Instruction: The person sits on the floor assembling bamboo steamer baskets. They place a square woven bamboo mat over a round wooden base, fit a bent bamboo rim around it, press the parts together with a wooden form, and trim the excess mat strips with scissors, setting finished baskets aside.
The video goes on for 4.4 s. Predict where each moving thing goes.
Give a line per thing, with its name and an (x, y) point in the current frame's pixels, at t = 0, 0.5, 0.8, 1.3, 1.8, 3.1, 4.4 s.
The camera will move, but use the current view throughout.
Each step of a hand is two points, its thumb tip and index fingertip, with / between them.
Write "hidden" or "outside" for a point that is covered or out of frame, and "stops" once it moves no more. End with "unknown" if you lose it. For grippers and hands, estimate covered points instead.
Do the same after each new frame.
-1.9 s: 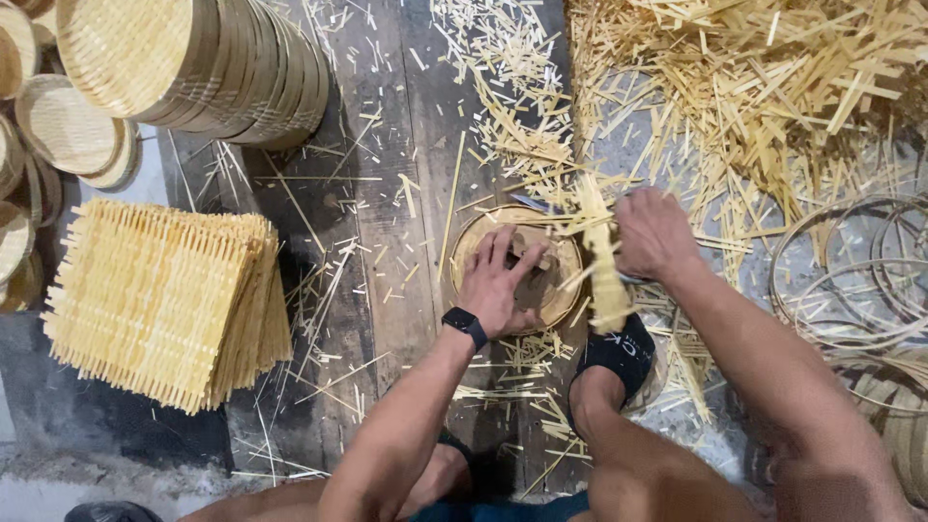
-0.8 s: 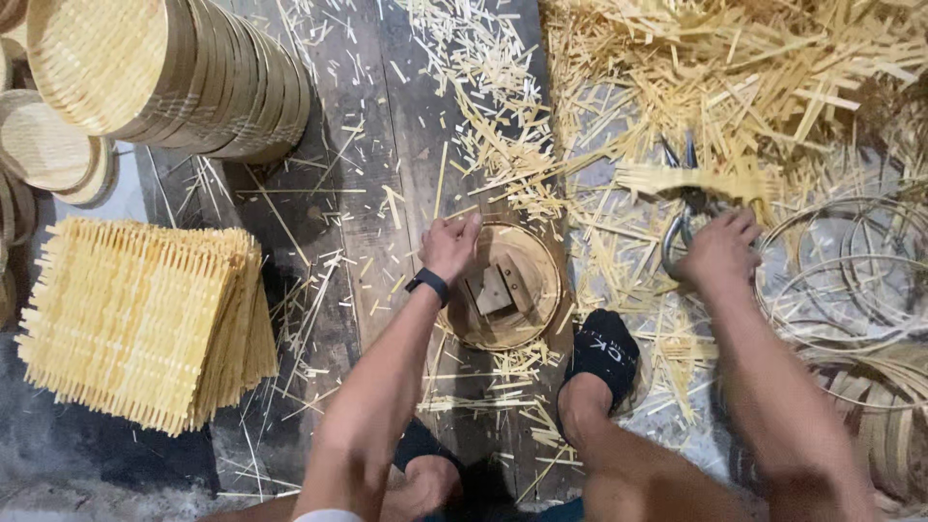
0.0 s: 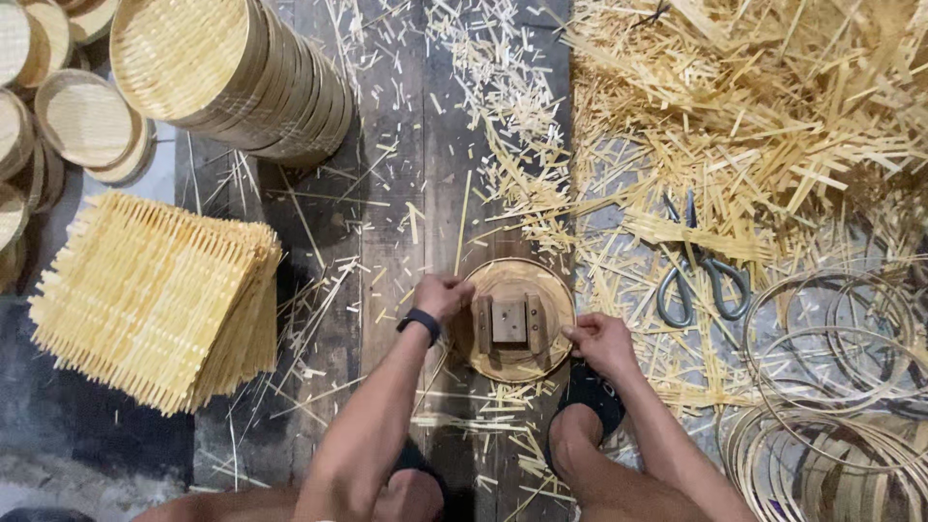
round wooden form with handle: (515, 320) (511, 309) (513, 302) (522, 299) (580, 288) (386, 31) (475, 299)
round woven bamboo basket: (515, 320) (515, 314) (517, 303) (522, 277) (447, 237) outside hidden
tall stack of bamboo baskets: (235, 75) (235, 75) (235, 75) (235, 75) (235, 75) outside hidden
left hand: (478, 281)/(470, 281) (456, 282)/(466, 280) (488, 331)/(494, 329) (506, 295)/(503, 271) (390, 251)/(407, 243) outside (448, 286)/(436, 255)
right hand: (559, 322)/(567, 321) (573, 319)/(564, 325) (555, 333)/(549, 340) (531, 314)/(564, 282) (644, 310)/(624, 261) (422, 136)/(408, 78) (558, 304)/(563, 286)

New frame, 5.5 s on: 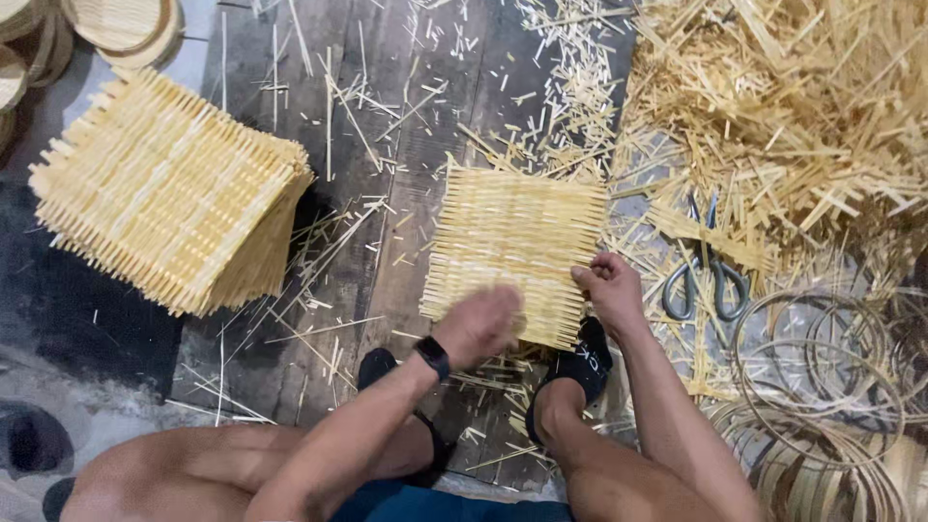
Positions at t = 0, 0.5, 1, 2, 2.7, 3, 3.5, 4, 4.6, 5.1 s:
bent bamboo rim: hidden hidden (780, 495) (536, 409) (561, 288) (542, 285) (535, 286) (522, 266) (514, 266) (514, 266)
left hand: (514, 337)/(520, 310) (444, 261)/(432, 263) (392, 225)/(362, 201) (523, 238)/(507, 300) (464, 208)/(476, 236) (448, 205)/(447, 239) (441, 220)/(452, 253) (427, 220)/(445, 223) (452, 245)/(447, 234) (452, 251)/(444, 243)
right hand: (573, 266)/(585, 263) (587, 278)/(601, 268) (755, 422)/(766, 431) (514, 323)/(523, 312) (690, 220)/(648, 245) (676, 237)/(632, 256) (663, 245)/(627, 267) (605, 269)/(609, 253) (576, 265)/(585, 254) (574, 261)/(583, 253)

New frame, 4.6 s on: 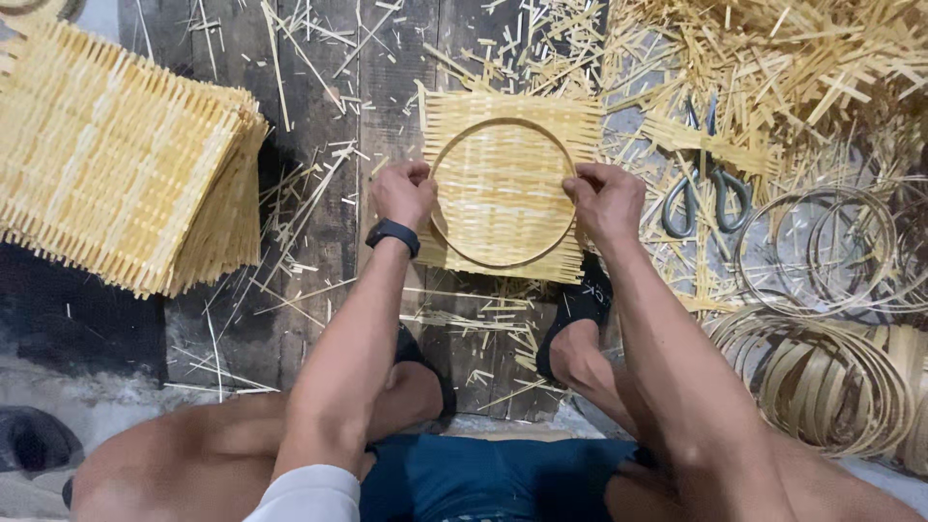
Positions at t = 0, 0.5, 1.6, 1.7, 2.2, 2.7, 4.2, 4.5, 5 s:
large metal scissors: (703, 170) (703, 170) (703, 170) (703, 170) (703, 170) (703, 170) (703, 170) (712, 167) (688, 235)
round wooden form with handle: hidden hidden hidden hidden hidden hidden (549, 180) (510, 192) (519, 180)
square woven bamboo mat: (508, 184) (508, 184) (530, 168) (527, 177) (513, 179) (512, 183) (582, 172) (532, 196) (532, 178)
left hand: (433, 178)/(426, 166) (434, 184)/(425, 177) (507, 122)/(506, 118) (507, 122)/(507, 118) (508, 119)/(510, 116) (512, 111)/(495, 130) (531, 173)/(533, 152) (473, 246)/(492, 222) (542, 216)/(535, 175)
right hand: (571, 183)/(578, 169) (568, 179)/(577, 168) (463, 267)/(466, 216) (467, 265)/(470, 216) (516, 175)/(515, 147) (532, 122)/(537, 122) (755, 234)/(764, 236) (677, 213)/(730, 185) (652, 255)/(657, 269)

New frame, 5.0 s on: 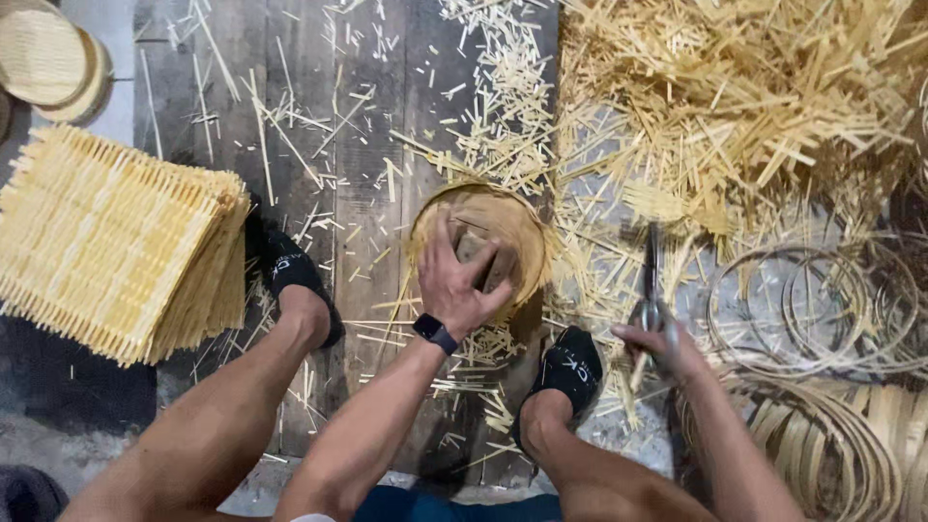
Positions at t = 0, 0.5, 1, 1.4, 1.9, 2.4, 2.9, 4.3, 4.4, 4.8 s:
large metal scissors: (652, 297) (561, 308) (578, 272) (585, 268) (580, 261) (565, 253) (582, 264) (569, 260) (575, 262) (568, 258)
round wooden form with handle: (478, 249) (491, 262) (494, 273) (494, 279) (490, 272) (496, 281) (482, 275) stops
square woven bamboo mat: (481, 252) (487, 266) (496, 276) (492, 283) (487, 275) (494, 281) (480, 275) stops
bent bamboo rim: (478, 252) (489, 265) (493, 275) (492, 280) (489, 274) (497, 281) (481, 275) stops
left hand: (502, 283)/(493, 245) (503, 298)/(504, 256) (513, 308)/(496, 234) (498, 318)/(511, 244) (516, 304)/(471, 232) (482, 304)/(510, 247) (506, 314)/(485, 238) (507, 317)/(499, 241) (497, 319)/(501, 244) (522, 296)/(486, 232)
right hand: (619, 317)/(628, 330) (536, 300)/(554, 333) (582, 283)/(614, 273) (579, 284)/(613, 270) (590, 277)/(613, 260) (593, 278)/(614, 263) (585, 275)/(605, 253) (574, 264)/(598, 239) (574, 266)/(595, 244) (574, 266)/(601, 251)

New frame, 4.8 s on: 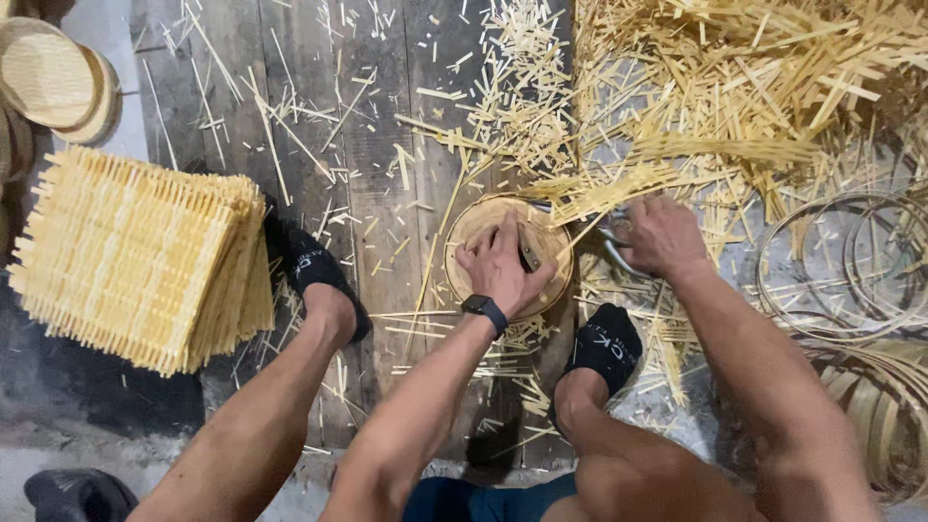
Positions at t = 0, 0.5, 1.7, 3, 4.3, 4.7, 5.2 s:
large metal scissors: (600, 226) (575, 219) (692, 188) stops
round wooden form with handle: (508, 257) (506, 261) (524, 279) (557, 250) (610, 269) (581, 260) (504, 234)
square woven bamboo mat: (508, 257) (506, 260) (531, 276) (537, 240) (430, 246) hidden hidden
bent bamboo rim: (508, 257) (506, 260) (531, 276) (537, 240) (430, 246) hidden hidden
left hand: (553, 271)/(509, 207) (529, 307)/(546, 239) (483, 213)/(476, 218) (504, 277)/(494, 251) (406, 267)/(405, 262) (483, 167)/(486, 179) (313, 231)/(277, 205)
right hand: (606, 234)/(635, 215) (601, 240)/(627, 214) (569, 272)/(574, 273) (563, 270)/(571, 234) (649, 297)/(642, 253) (625, 280)/(612, 236) (554, 255)/(543, 245)

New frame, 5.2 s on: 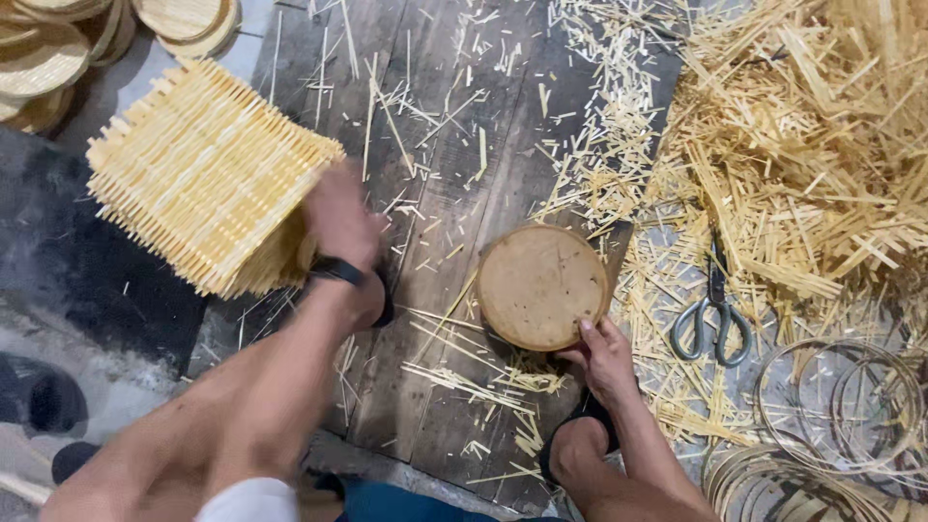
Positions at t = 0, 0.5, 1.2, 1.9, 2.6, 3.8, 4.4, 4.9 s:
square woven bamboo mat: (207, 174) (173, 158) (546, 295) (551, 307) stops
bent bamboo rim: hidden hidden hidden outside (645, 422) (583, 300) (576, 320) (558, 275)
left hand: (377, 225)/(355, 191) (217, 158)/(220, 135) (489, 274)/(478, 257) (426, 258)/(405, 233) (590, 305)/(593, 311) (491, 243)/(516, 251) (489, 235)/(496, 265) (464, 247)/(473, 225)
right hand: (585, 320)/(575, 309) (612, 324)/(597, 323) (589, 318)/(605, 313) (765, 444)/(767, 442) (692, 462)/(725, 422) (736, 291)/(694, 280) (708, 293)/(668, 303) (643, 296)/(645, 284)

